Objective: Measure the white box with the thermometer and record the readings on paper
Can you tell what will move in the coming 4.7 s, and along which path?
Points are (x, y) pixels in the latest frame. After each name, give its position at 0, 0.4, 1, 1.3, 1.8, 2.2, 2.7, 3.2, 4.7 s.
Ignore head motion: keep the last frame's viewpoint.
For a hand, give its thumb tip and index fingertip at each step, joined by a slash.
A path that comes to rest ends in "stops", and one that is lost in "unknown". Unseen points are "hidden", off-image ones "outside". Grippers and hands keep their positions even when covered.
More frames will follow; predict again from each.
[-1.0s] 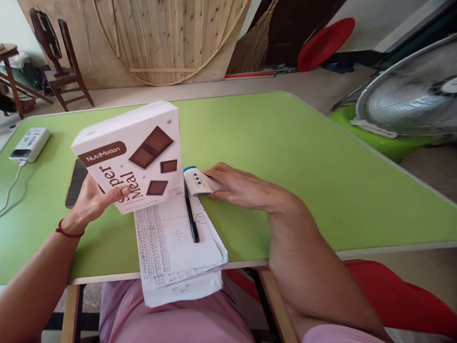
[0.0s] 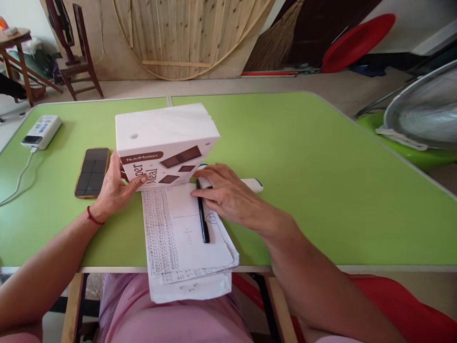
white NutriMotion Super Meal box: (166, 148) (164, 146) (163, 145) (164, 146) (164, 146) (167, 144) stops
black pen: (202, 212) (192, 220) (202, 237) (197, 240) (199, 238) (202, 241) (205, 247) (203, 245) (201, 243)
left hand: (147, 176)/(134, 150) (146, 177)/(134, 152) (144, 183)/(138, 162) (145, 183)/(138, 163) (146, 181)/(138, 161) (147, 182)/(138, 158) (151, 182)/(140, 168) (148, 183)/(140, 161) (148, 193)/(142, 155)
right hand: (204, 191)/(193, 198) (202, 189)/(194, 199) (177, 247)/(182, 224) (184, 276)/(177, 225) (188, 271)/(178, 225) (189, 271)/(179, 227) (191, 272)/(182, 228) (188, 270)/(181, 227) (190, 269)/(177, 225)

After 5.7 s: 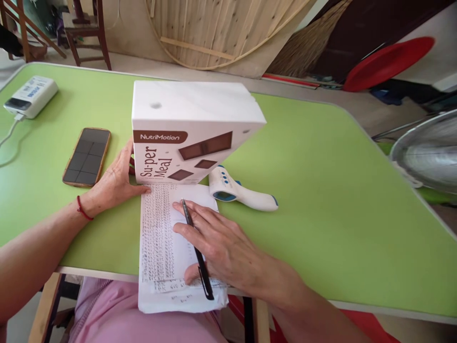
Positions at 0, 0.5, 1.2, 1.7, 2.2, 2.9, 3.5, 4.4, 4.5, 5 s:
black pen: (198, 250) (196, 247) (196, 248) (199, 249) (244, 237) (219, 208) stops
left hand: (151, 188)/(149, 140) (147, 181)/(149, 152) (146, 180)/(146, 151) (145, 178)/(149, 149) (149, 193)/(142, 154) (153, 197)/(144, 151) (154, 198)/(144, 151) (151, 191)/(146, 152) stops
right hand: (179, 279)/(175, 230) (180, 278)/(174, 230) (183, 278)/(175, 229) (184, 280)/(177, 230) (202, 216)/(180, 204) (185, 195)/(184, 197) (182, 197)/(183, 200) (184, 195)/(184, 198) stops

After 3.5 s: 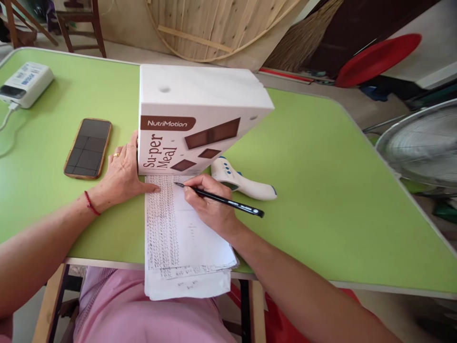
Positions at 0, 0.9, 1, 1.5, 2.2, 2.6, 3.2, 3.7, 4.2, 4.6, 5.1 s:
white NutriMotion Super Meal box: (199, 120) (199, 120) (199, 120) (199, 120) (199, 120) (199, 120) (199, 120) (199, 120) (194, 121) (188, 105) (181, 130)
white and blue infrared thermometer: (241, 182) (241, 182) (241, 182) (241, 182) (241, 182) (241, 182) (241, 182) (241, 182) (241, 182) (230, 175) (250, 201)
black pen: (220, 199) (221, 198) (219, 199) (220, 200) (224, 198) (227, 200) (223, 199) (235, 220) (202, 215) stops
left hand: (156, 190)/(145, 143) (153, 183)/(147, 144) (153, 183)/(148, 143) (152, 183)/(148, 140) (151, 184)/(147, 137) (151, 184)/(146, 143) (150, 183)/(148, 138) (154, 184)/(147, 143) (167, 168)/(152, 137) (168, 160)/(146, 135) (163, 167)/(150, 152)
right hand: (185, 188)/(185, 190) (187, 186)/(187, 189) (187, 186)/(187, 189) (188, 186)/(187, 189) (192, 186)/(191, 188) (194, 186)/(192, 190) (191, 186)/(189, 188) (201, 192)/(193, 197) (229, 193)/(206, 187) (239, 187)/(227, 177) (210, 219)/(210, 210)

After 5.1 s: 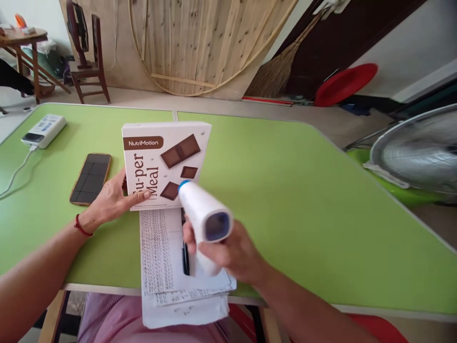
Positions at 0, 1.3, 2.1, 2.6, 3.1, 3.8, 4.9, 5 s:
white NutriMotion Super Meal box: (164, 164) (163, 162) (167, 163) (166, 163) (166, 155) (168, 152) stops
white and blue infrared thermometer: (205, 219) (182, 217) (247, 193) (210, 196) (220, 201) stops
black pen: (186, 255) (186, 255) (186, 255) (186, 255) (182, 238) (213, 216) (206, 221) (206, 220)
left hand: (154, 192)/(144, 179) (152, 189)/(148, 181) (154, 191)/(144, 174) (153, 193)/(142, 173) (149, 185)/(143, 164) (152, 209)/(139, 171) (150, 208)/(140, 167) (150, 208)/(140, 166)
right hand: (195, 236)/(195, 228) (172, 232)/(168, 225) (233, 217)/(227, 191) (224, 207)/(207, 190) (197, 219)/(178, 219) (181, 212)/(183, 213) (179, 209)/(182, 216) (179, 210)/(182, 217)

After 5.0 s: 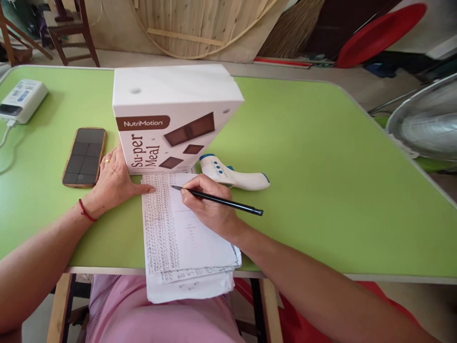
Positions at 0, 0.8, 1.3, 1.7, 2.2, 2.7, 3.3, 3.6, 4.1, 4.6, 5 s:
black pen: (217, 199) (219, 200) (220, 200) (220, 201) (226, 199) (225, 199) (224, 200) (223, 200) (224, 199) (207, 208) (203, 211)
left hand: (150, 189)/(137, 141) (151, 189)/(138, 142) (151, 189)/(137, 146) (150, 189)/(137, 145) (151, 189)/(138, 144) (151, 189)/(138, 143) (151, 189)/(138, 143) (152, 189)/(138, 144) (151, 190)/(138, 143) (151, 190)/(137, 142) (155, 177)/(138, 129)
right hand: (183, 189)/(187, 197) (185, 190)/(188, 197) (186, 188)/(189, 195) (185, 189)/(189, 196) (190, 188)/(193, 195) (189, 189)/(193, 196) (188, 188)/(191, 195) (188, 188)/(191, 195) (190, 187)/(192, 195) (218, 189)/(199, 182) (201, 200)/(194, 193)

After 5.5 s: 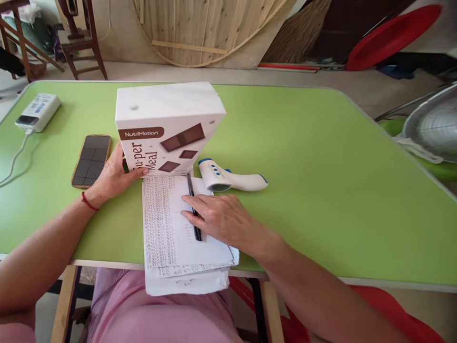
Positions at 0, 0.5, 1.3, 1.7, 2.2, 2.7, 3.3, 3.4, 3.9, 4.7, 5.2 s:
white NutriMotion Super Meal box: (166, 131) (168, 130) (159, 126) (167, 140) (172, 140) (172, 138) (173, 139) (173, 139) (171, 138) (165, 132) (166, 129)
white and blue infrared thermometer: (230, 179) (230, 179) (219, 175) (212, 205) (187, 202) (188, 202) (188, 202) (187, 202) (191, 202) (215, 179) (234, 177)
black pen: (194, 207) (194, 207) (194, 207) (194, 207) (194, 207) (194, 207) (194, 207) (194, 207) (194, 207) (194, 207) (191, 217)
left hand: (151, 169)/(141, 146) (148, 169)/(143, 150) (148, 161)/(138, 143) (151, 167)/(142, 153) (154, 172)/(145, 158) (158, 178)/(144, 156) (158, 177)/(146, 162) (158, 177)/(146, 163) (157, 176)/(144, 160) (150, 170)/(137, 143) (155, 180)/(144, 147)
right hand: (186, 207)/(188, 206) (185, 207)/(187, 205) (233, 185)/(224, 174) (195, 225)/(191, 204) (172, 223)/(177, 216) (170, 222)/(176, 218) (171, 221)/(177, 218) (170, 221)/(176, 217) (179, 224)/(178, 209) (231, 190)/(212, 175) (192, 198)/(182, 202)

